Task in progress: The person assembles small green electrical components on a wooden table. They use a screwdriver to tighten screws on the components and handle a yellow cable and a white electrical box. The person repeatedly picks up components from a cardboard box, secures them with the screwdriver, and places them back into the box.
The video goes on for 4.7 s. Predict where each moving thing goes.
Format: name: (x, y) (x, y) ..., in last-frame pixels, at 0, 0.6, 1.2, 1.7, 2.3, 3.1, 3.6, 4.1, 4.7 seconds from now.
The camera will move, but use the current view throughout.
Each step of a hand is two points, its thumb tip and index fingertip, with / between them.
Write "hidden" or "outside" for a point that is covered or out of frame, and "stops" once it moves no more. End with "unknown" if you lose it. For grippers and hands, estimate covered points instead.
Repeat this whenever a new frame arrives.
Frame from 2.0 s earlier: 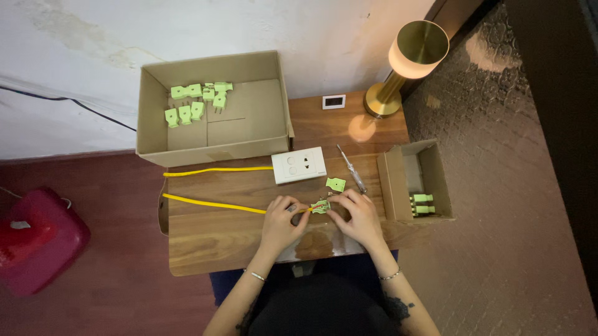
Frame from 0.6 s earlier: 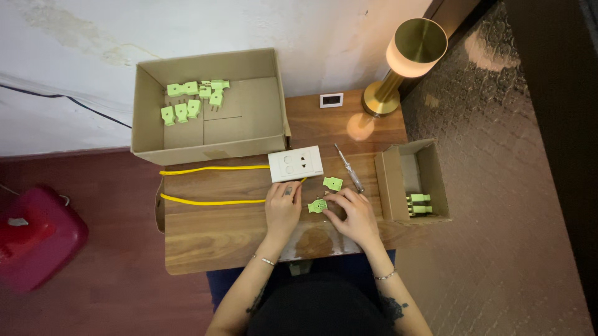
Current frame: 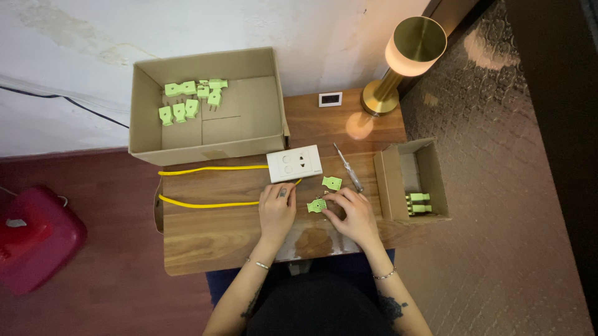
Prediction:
small metal plug prong: (326, 193) (326, 193) (330, 196) (330, 196) (329, 203) (327, 206) stops
left hand: (291, 189)/(294, 187) (304, 201)/(304, 197) (315, 214)/(314, 201) stops
right hand: (323, 211)/(324, 199) (323, 211)/(323, 199) (335, 201)/(334, 198) (335, 202)/(334, 198) (333, 203)/(332, 202) (329, 206)/(329, 203) (336, 199)/(334, 196) (337, 199)/(336, 197) (329, 205)/(328, 203)

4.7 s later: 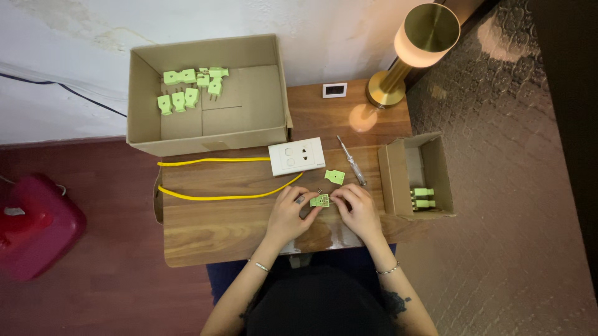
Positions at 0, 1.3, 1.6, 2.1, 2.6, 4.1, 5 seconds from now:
green plug cover: (335, 176) (335, 176) (333, 178) (333, 180) (333, 184) (321, 201) (320, 203)
right hand: (332, 199)/(331, 197) (337, 198)/(339, 196) (339, 190)/(336, 179) (336, 188)/(335, 181) (341, 181)/(337, 176) (323, 210)/(323, 196) (324, 212)/(322, 201)

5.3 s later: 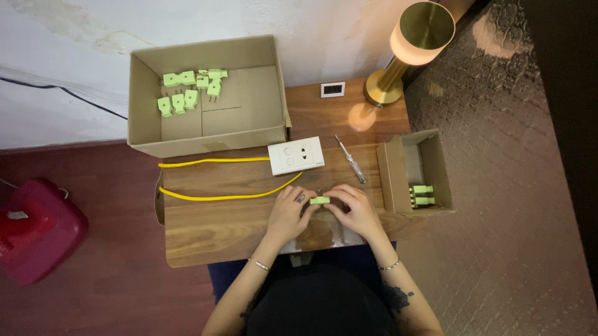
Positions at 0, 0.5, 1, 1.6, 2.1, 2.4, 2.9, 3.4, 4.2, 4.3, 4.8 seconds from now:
left hand: (318, 207)/(316, 199) (316, 208)/(316, 199) (319, 205)/(316, 195) (307, 196)/(308, 193) (307, 196)/(308, 194) (306, 197)/(307, 194) (318, 203)/(321, 200) (320, 202)/(321, 199) (321, 206)/(323, 198) stops

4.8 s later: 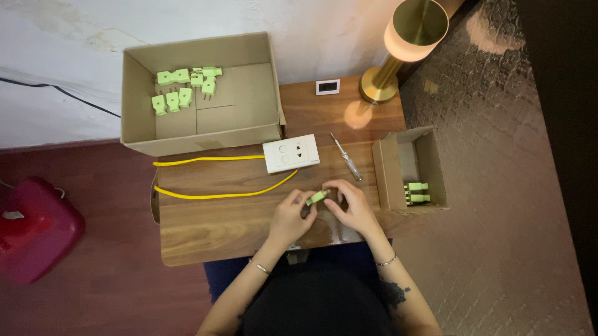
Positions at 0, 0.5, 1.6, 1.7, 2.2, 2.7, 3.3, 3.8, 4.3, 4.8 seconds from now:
green plug body: (317, 198) (305, 182) (309, 184) stops
green plug cover: (316, 196) (306, 181) (310, 184) stops
clear-handled screwdriver: (346, 157) (346, 157) (346, 157) (346, 157) (346, 157) (345, 157) (348, 180) (335, 195) stops
left hand: (313, 206)/(315, 195) (304, 190)/(303, 182) (310, 193)/(308, 183) (311, 194)/(310, 185) (312, 195)/(310, 185) (308, 191)/(308, 185) stops
right hand: (324, 200)/(324, 187) (323, 197)/(320, 188) (318, 191)/(318, 189) (318, 191)/(318, 189) (315, 190)/(319, 188) (345, 172)/(353, 164) (351, 188)/(352, 181) (346, 205)/(339, 198) (346, 206)/(336, 199) (336, 206)/(333, 198)

